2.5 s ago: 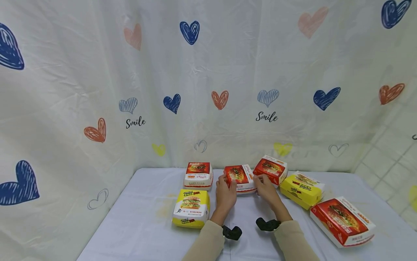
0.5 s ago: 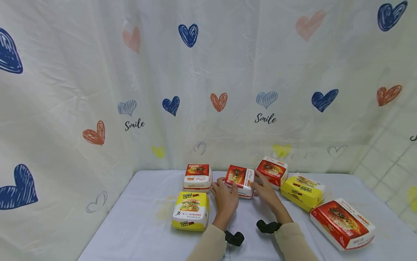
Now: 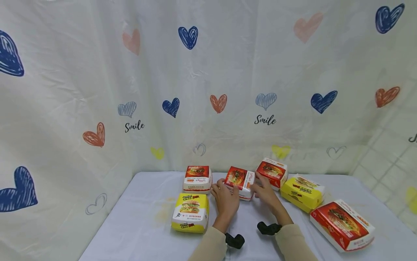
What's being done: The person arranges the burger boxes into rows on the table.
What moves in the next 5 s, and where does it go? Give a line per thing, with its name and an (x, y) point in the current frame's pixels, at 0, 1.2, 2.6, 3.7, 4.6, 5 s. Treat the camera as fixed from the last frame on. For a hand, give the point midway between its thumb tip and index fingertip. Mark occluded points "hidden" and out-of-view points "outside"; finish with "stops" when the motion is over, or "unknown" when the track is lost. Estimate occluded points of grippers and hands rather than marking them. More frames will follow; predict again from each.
left hand: (236, 183) (239, 183) (234, 181) (235, 181) (247, 175) (259, 177)
right hand: (258, 179) (258, 182) (257, 184) (256, 184) (265, 176) (293, 162)

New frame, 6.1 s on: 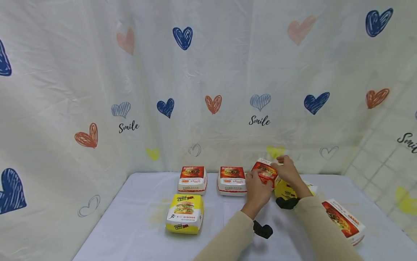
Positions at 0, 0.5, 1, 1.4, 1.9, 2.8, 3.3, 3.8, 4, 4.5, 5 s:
red and white burger box: (265, 173) (263, 172) (265, 172) (266, 174) (268, 177) (270, 180) stops
left hand: (272, 176) (269, 174) (271, 176) (272, 179) (274, 181) (276, 187) (278, 190) (277, 188) (276, 187) (275, 184) (275, 182)
right hand: (281, 161) (280, 163) (281, 168) (283, 170) (287, 175) (286, 172) (283, 172) (286, 175) (288, 175) (290, 177) (290, 179)

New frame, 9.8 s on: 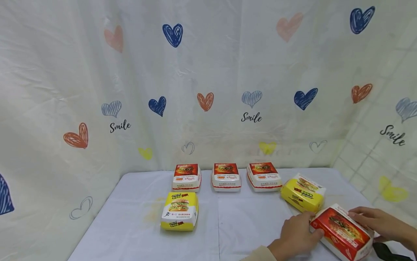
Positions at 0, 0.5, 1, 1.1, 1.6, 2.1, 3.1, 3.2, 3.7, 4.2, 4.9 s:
red and white burger box: hidden (335, 228) (316, 226) (310, 226) (286, 223) (270, 219) (262, 217) (262, 217) (258, 217) (254, 216) (250, 215)

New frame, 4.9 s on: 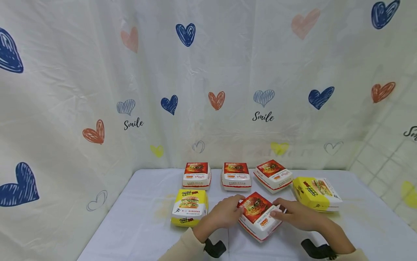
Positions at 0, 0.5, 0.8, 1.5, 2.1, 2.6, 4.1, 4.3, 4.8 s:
red and white burger box: (260, 215) (256, 215) (253, 214) (247, 212) (243, 212) (240, 212) (245, 217) stops
left hand: (252, 206) (246, 202) (245, 202) (247, 206) (246, 209) (243, 209) (263, 193) (274, 185) (279, 165)
right hand: (277, 212) (273, 213) (270, 212) (266, 212) (262, 211) (259, 211) (285, 195) (295, 187) (295, 165)

